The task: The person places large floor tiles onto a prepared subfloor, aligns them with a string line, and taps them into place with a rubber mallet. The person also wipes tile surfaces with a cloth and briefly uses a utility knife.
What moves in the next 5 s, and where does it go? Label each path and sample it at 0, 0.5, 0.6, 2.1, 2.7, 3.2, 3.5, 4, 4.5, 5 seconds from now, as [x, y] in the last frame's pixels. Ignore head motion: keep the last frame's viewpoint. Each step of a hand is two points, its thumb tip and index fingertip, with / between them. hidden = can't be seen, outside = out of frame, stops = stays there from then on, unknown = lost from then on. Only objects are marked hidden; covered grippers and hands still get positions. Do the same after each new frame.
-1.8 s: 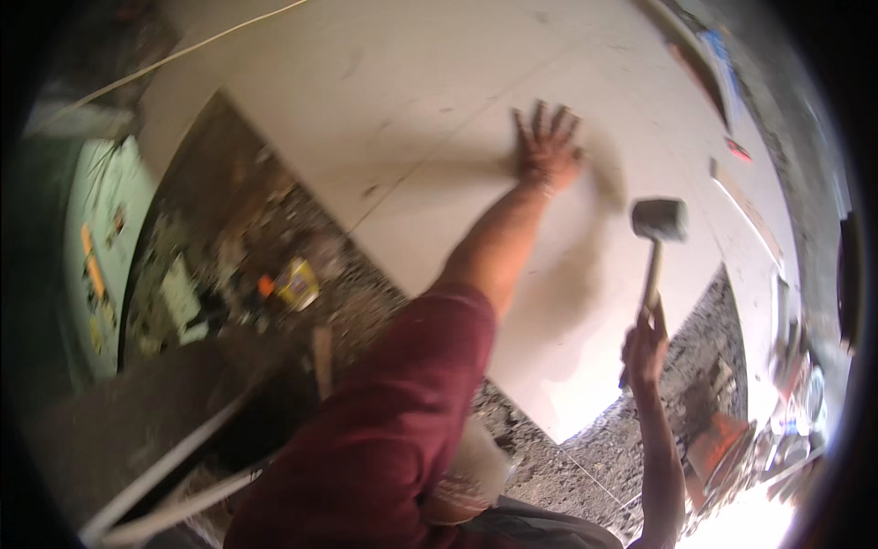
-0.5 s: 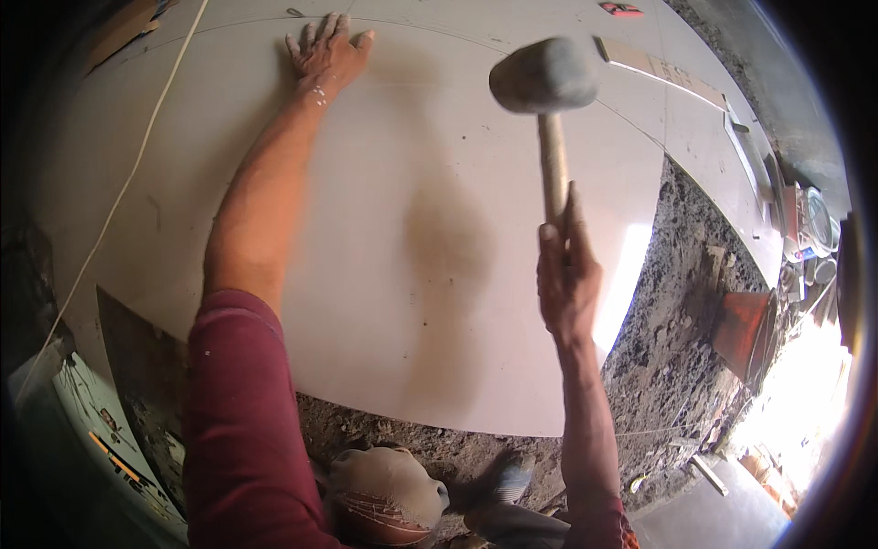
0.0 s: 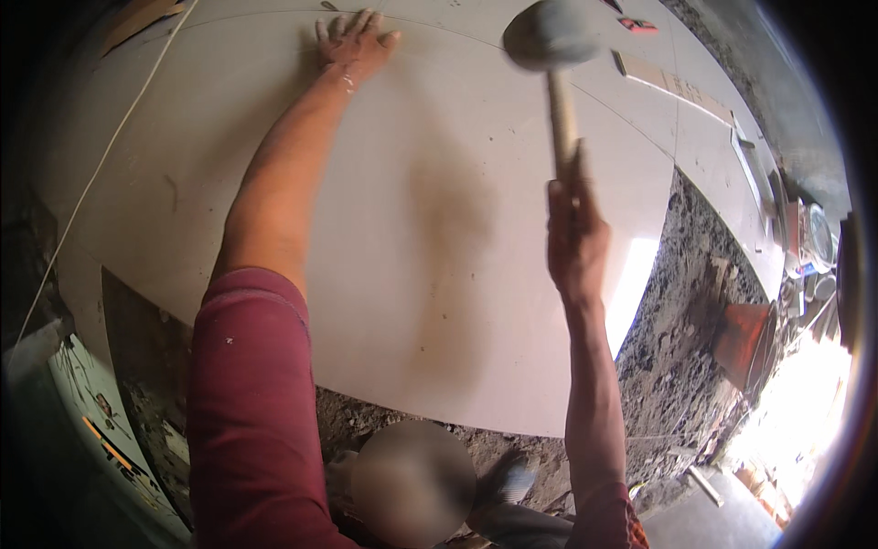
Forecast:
rubber mallet with wooden handle: [561, 103] [625, 130] [631, 136] [601, 261] [488, 179] [517, 89] [458, 139] [571, 400] [445, 472] [498, 466]
left hand: [392, 37]/[369, 14] [389, 34]/[365, 12] [388, 35]/[365, 13] [467, 93]/[440, 44] [332, 149]/[331, 108] [332, 145]/[328, 104] [340, 143]/[334, 99] [281, 287]/[290, 216] [273, 315]/[258, 263] [415, 461]/[434, 446]
right hand: [553, 193]/[578, 149] [593, 232]/[626, 192] [591, 233]/[626, 197] [583, 322]/[606, 291] [514, 232]/[539, 182] [508, 195]/[537, 145] [476, 161]/[498, 104] [601, 439]/[605, 415] [499, 489]/[494, 473] [508, 532]/[509, 532]

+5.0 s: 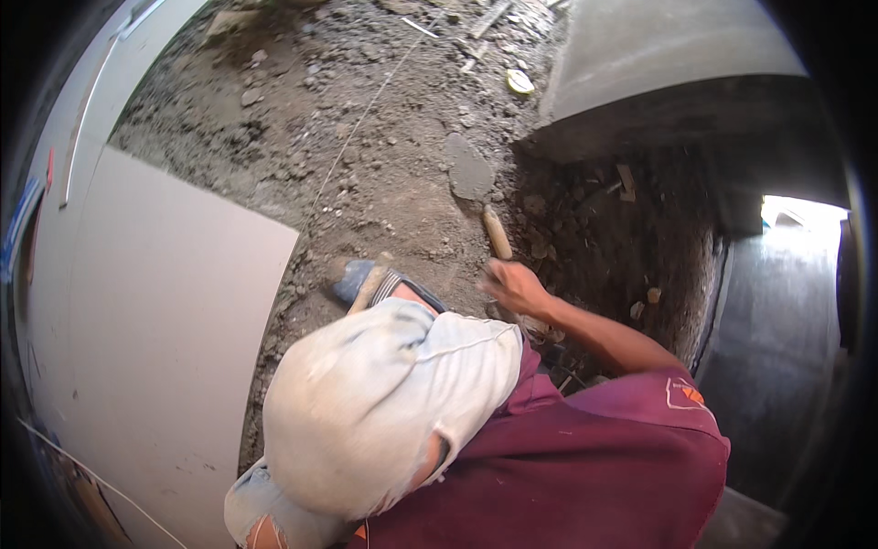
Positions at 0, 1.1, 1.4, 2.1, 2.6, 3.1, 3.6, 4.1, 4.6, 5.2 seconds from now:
rubber mallet with wooden handle: [365, 294] [329, 364] [349, 399] [374, 394] [360, 400] [375, 406] [377, 400] [374, 406] stops
dirty beige cloth: hidden [436, 80] [97, 130] [112, 325] [137, 381] [317, 493] [223, 408] [240, 412] [238, 412] [227, 399]
left hand: [309, 391]/[296, 371] [347, 421]/[339, 418] [372, 424]/[363, 424] [413, 420]/[395, 419] [398, 422]/[383, 424] [410, 419]/[396, 422] [414, 415]/[400, 418] [410, 419]/[399, 423] stops
right hand: [479, 287]/[490, 281] [349, 165]/[322, 130] [127, 236]/[95, 213] [104, 352]/[92, 349] [155, 416]/[148, 413] [311, 493]/[301, 487] [200, 437]/[187, 429] [214, 441]/[213, 445] [223, 437]/[225, 449] [195, 422]/[193, 433]

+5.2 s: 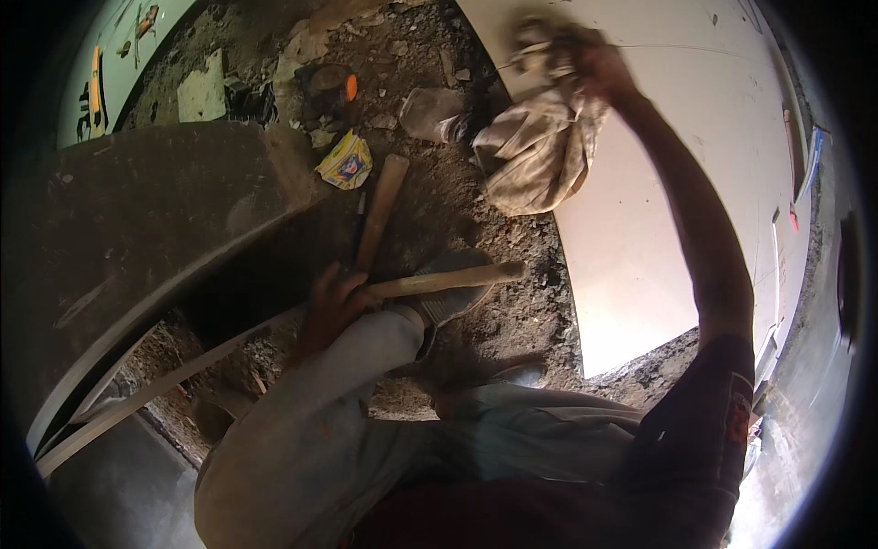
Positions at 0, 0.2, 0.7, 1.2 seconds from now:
rubber mallet with wooden handle: [405, 287] [403, 281] [395, 241] [386, 221]
dirty beige cloth: [543, 130] [595, 103] [574, 291] hidden
left hand: [365, 314]/[368, 298] [365, 308]/[368, 293] [350, 289]/[358, 272] [336, 272]/[343, 252]
right hand: [566, 70]/[560, 51] [643, 68]/[637, 45] [574, 314]/[588, 294] [554, 419]/[561, 420]

